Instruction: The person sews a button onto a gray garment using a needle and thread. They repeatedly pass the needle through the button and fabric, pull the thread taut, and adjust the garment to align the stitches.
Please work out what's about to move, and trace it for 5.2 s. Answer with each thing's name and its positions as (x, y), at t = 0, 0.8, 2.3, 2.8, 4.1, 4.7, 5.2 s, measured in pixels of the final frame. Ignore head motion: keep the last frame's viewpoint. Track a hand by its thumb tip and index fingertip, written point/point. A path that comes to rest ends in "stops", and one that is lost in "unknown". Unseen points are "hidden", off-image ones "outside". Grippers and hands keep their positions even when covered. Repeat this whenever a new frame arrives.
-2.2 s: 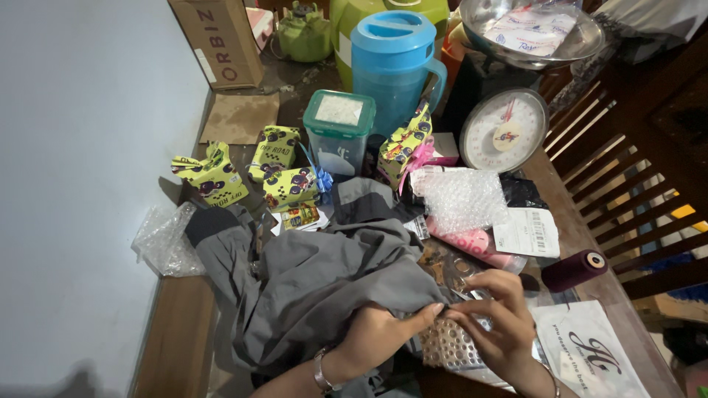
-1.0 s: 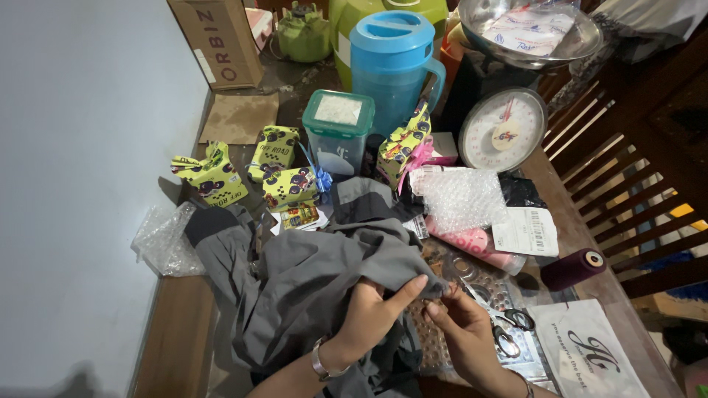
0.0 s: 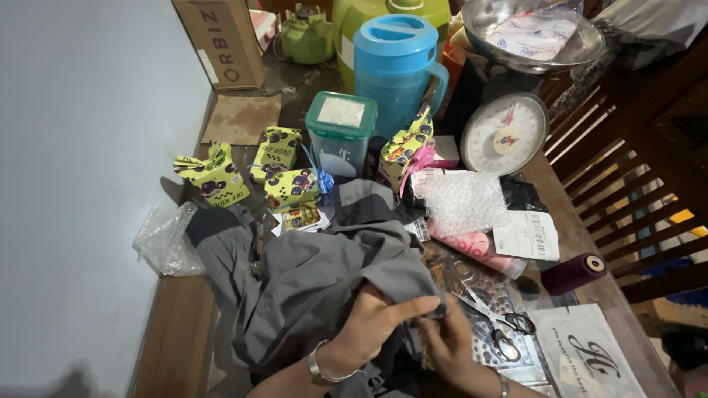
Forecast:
sewing needle with thread: (436, 313) (449, 246) (431, 293) (422, 291) (433, 281) (433, 296) (426, 309)
left hand: (430, 305)/(426, 288) (376, 251)/(374, 242) (415, 276)/(412, 266) (406, 276)/(402, 263) (403, 274)/(398, 258) (416, 286)/(409, 272) (414, 287)/(409, 272)
right hand: (419, 318)/(422, 310) (460, 245)/(453, 243) (429, 310)/(435, 308) (425, 311)/(427, 304) (433, 304)/(432, 300) (429, 321)/(431, 317) (425, 326)/(431, 327)

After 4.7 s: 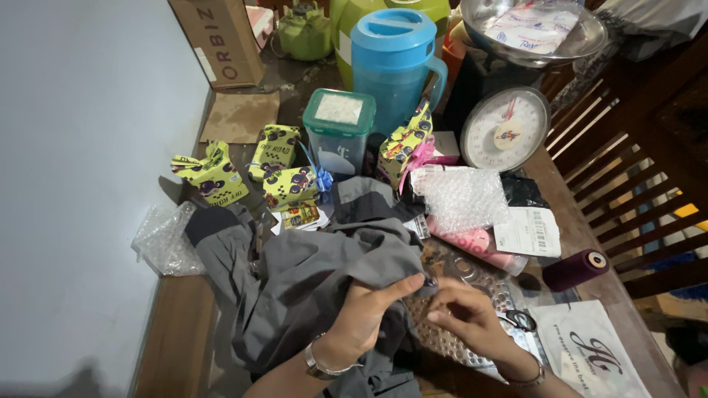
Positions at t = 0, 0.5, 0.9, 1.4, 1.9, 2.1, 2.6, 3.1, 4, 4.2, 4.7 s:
sewing needle with thread: (433, 293) (426, 305) (421, 307) (439, 300) (480, 265) (467, 274) (442, 294) (449, 281) (441, 292) (423, 293) (413, 280)
left hand: (416, 283)/(409, 268) (414, 284)/(409, 269) (417, 286)/(410, 274) (405, 277)/(400, 259) (404, 270)/(398, 252) (404, 272)/(398, 253) (409, 276)/(403, 257) (411, 275)/(407, 258) (414, 281)/(407, 260) (410, 276)/(403, 263) (406, 271)/(405, 267)
right hand: (429, 318)/(431, 314) (425, 323)/(431, 324) (420, 320)/(424, 319) (454, 325)/(453, 319) (483, 277)/(480, 268) (476, 292)/(474, 277) (470, 308)/(452, 297) (465, 287)/(460, 278) (449, 309)/(445, 289) (429, 304)/(421, 300) (420, 287)/(412, 285)

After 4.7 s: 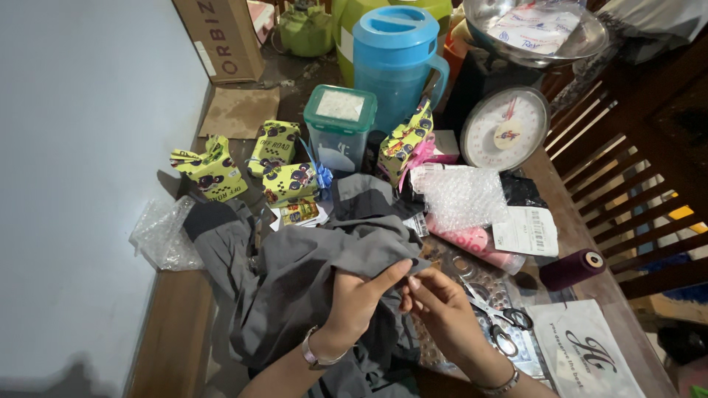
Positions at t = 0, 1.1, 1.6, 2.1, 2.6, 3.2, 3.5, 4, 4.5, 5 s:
sewing needle with thread: (409, 277) (424, 275) (425, 277) (423, 282) (417, 282) (433, 251) (425, 270) (454, 309) (608, 322) (420, 264)
left hand: (402, 267)/(402, 264) (409, 270)/(405, 258) (411, 272)/(406, 266) (410, 278)/(409, 274) (400, 273)/(399, 269) (409, 275)/(408, 267) (414, 278)/(414, 268) (412, 260)/(407, 251) (383, 232)/(380, 228) (407, 259)/(404, 254)
right hand: (415, 284)/(408, 282) (424, 282)/(418, 272) (423, 284)/(417, 273) (423, 288)/(419, 273) (416, 286)/(409, 275) (440, 274)/(439, 259) (429, 280)/(432, 272) (503, 311)/(495, 303) (647, 300)/(637, 298) (430, 281)/(427, 263)

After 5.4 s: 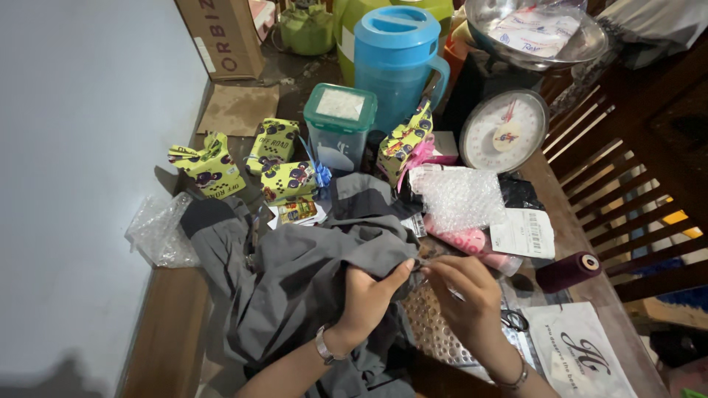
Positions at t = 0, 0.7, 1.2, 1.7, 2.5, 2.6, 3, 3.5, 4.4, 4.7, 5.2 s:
sewing needle with thread: (421, 266) (579, 304) (517, 270) (433, 283) (436, 280) (436, 281) (434, 283) (435, 278) (442, 282) (439, 283) (431, 285)
left hand: (411, 263)/(407, 260) (404, 254)/(401, 248) (408, 260)/(405, 252) (420, 282)/(416, 271) (428, 287)/(423, 277) (428, 290)/(424, 277) (424, 292)/(420, 280) stops
right hand: (428, 272)/(432, 266) (591, 307)/(601, 312) (531, 274)/(525, 266) (444, 298)/(449, 284) (442, 299)/(444, 281) (443, 302)/(444, 283) (445, 289)/(447, 275) (446, 281)/(455, 262) (450, 285)/(453, 279) (445, 287)/(448, 279) (434, 293)/(439, 282)

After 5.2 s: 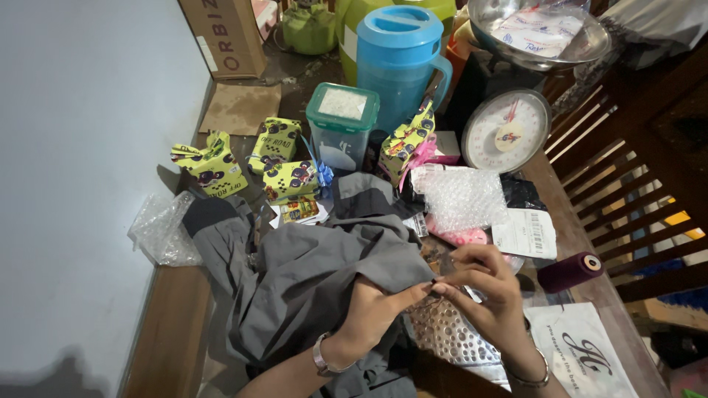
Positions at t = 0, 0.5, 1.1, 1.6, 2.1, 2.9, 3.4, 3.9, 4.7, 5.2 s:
sewing needle with thread: (435, 284) (434, 283) (406, 279) (423, 286) (432, 278) (465, 232) (546, 234) (416, 271) (420, 248) (424, 251)
left hand: (426, 288)/(425, 277) (423, 287)/(423, 274) (397, 261)/(401, 249) (409, 275)/(409, 264) (409, 278)/(414, 269) (380, 254)/(385, 244) (368, 245)/(370, 235) (379, 252)/(381, 240) (380, 252)/(384, 241) (384, 260)/(390, 255)
right hand: (438, 292)/(442, 281) (439, 290)/(442, 280) (410, 285)/(397, 283) (433, 283)/(426, 291) (433, 277)/(425, 287) (480, 233)/(481, 242) (589, 223)/(578, 223) (426, 281)/(420, 268) (419, 263)/(419, 251) (429, 259)/(424, 255)

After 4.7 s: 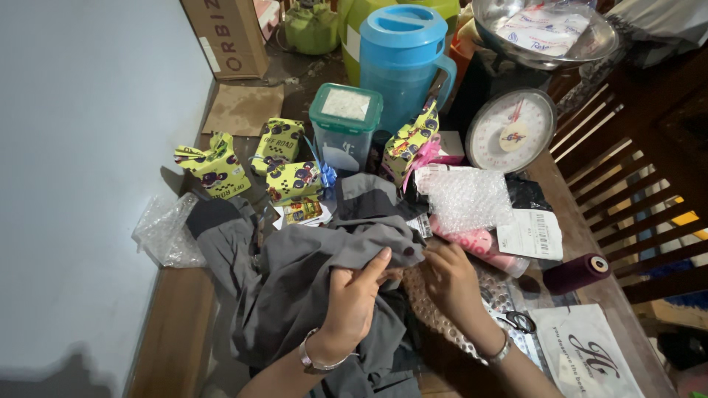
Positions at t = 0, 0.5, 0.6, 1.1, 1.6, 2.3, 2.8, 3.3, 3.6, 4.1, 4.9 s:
sewing needle with thread: (424, 250) (428, 253) (430, 254) (446, 250) (433, 286) (436, 296) hidden hidden hidden (408, 229) (419, 268)
left hand: (383, 255)/(387, 244) (387, 263)/(394, 258) (389, 263)/(397, 259) (396, 267)/(403, 256) (409, 278)/(415, 269) (412, 288)/(418, 277) (417, 302)/(422, 295) (424, 315)/(425, 293) (423, 320)/(421, 309) (385, 242)/(406, 237) (405, 276)/(421, 271)
right hand: (422, 265)/(423, 253) (433, 261)/(428, 257) (434, 261)/(431, 258) (450, 261)/(445, 253) (429, 292)/(427, 268) (425, 292)/(423, 278) (425, 296)/(422, 276) (417, 299)/(421, 277) (415, 297)/(419, 275) (383, 312)/(388, 307) (424, 275)/(437, 245)

